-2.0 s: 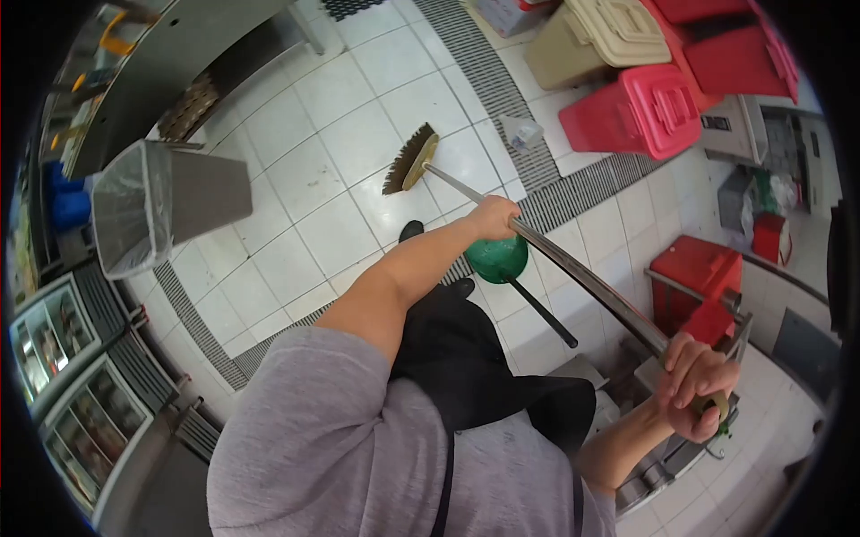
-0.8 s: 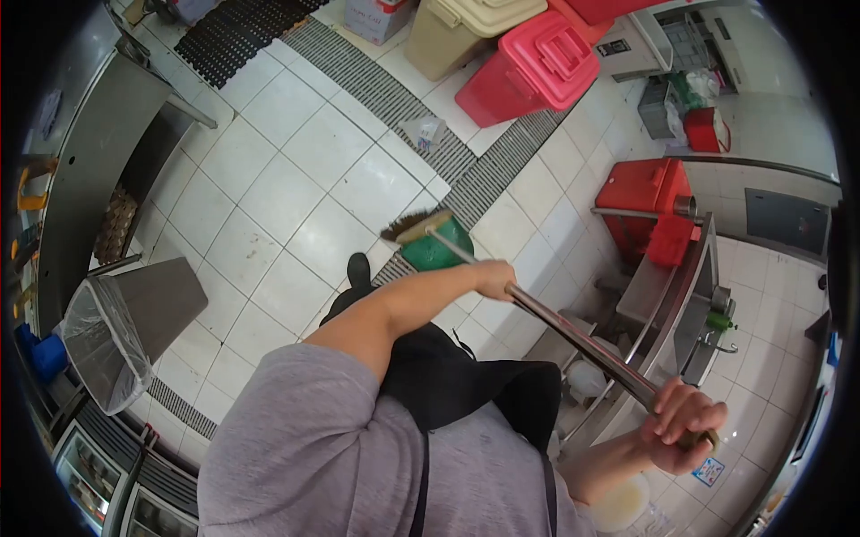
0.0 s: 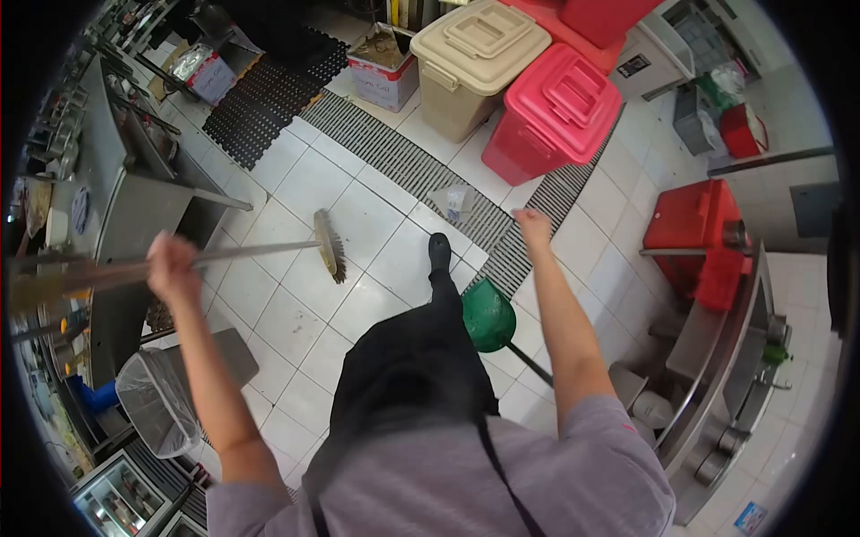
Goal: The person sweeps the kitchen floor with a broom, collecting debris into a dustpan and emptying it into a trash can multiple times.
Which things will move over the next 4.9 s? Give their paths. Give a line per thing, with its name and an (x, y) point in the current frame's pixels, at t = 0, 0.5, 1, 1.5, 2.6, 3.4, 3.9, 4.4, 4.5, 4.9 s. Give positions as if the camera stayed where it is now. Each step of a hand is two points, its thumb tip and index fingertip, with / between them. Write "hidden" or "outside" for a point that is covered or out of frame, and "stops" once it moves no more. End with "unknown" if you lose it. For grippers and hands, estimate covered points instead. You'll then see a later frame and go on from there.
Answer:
broom with metal handle: (215, 255) (275, 248) (263, 245) (264, 232) (242, 216) (282, 122) (336, 107) (321, 109) (332, 110) (327, 102)
clear plastic pitcher: (453, 203) (452, 198) (415, 160) (386, 19) (399, 29) stops
left hand: (158, 238)/(167, 258) (130, 236)/(144, 237) (145, 270)/(156, 289) (152, 282)/(169, 297) (146, 245)/(159, 251) (337, 150)/(333, 153) (359, 124)/(353, 120) (348, 128)/(343, 123) (356, 141)/(350, 134) (352, 129)/(345, 125)
right hand: (513, 215)/(514, 216) (462, 201)/(467, 208) (416, 170)/(417, 171) (391, 33)/(391, 33) (365, 61)/(368, 61) outside (349, 111)/(358, 110) (310, 131)/(314, 133) (344, 97)/(355, 106) (350, 109)/(350, 110)

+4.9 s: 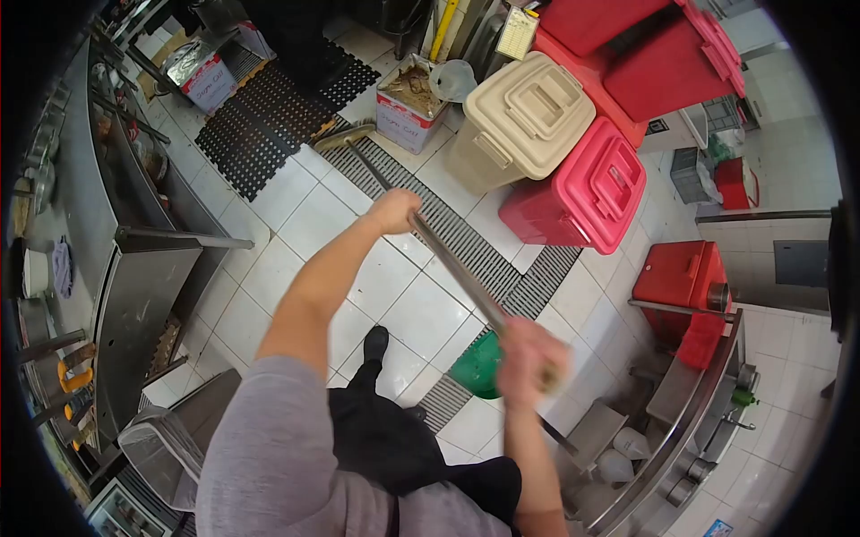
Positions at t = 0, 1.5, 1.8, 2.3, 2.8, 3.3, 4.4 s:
broom with metal handle: (422, 228) (417, 293) (459, 350) (481, 403) (367, 404) (490, 436) (577, 490)
left hand: (419, 230)/(411, 224) (417, 281)/(402, 282) (455, 324)/(437, 324) (470, 381)/(455, 376) (349, 371)/(355, 367) (469, 392)/(461, 391) (551, 467)/(551, 462)
right hand: (525, 337)/(528, 345) (584, 386)/(589, 396) (634, 510)/(637, 508) (665, 489)/(662, 493) (500, 508)/(508, 501) (576, 518)/(586, 515) outside

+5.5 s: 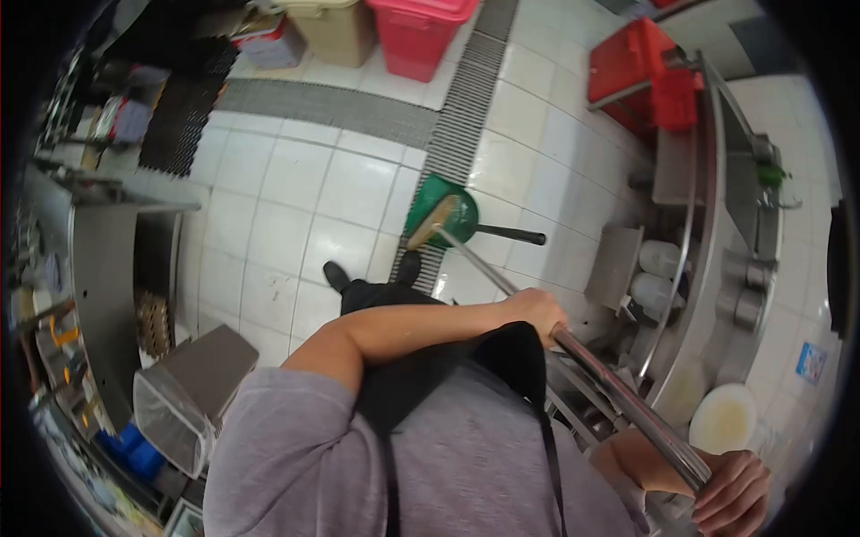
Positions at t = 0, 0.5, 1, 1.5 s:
broom with metal handle: (562, 336) (552, 293) (485, 212) (188, 393)
left hand: (551, 335)/(554, 326) (533, 288)/(523, 282) (472, 230)/(457, 232) (210, 384)/(227, 394)
right hand: outside/(726, 526) (737, 428)/(723, 413) (666, 145)/(652, 126) (453, 220)/(461, 219)

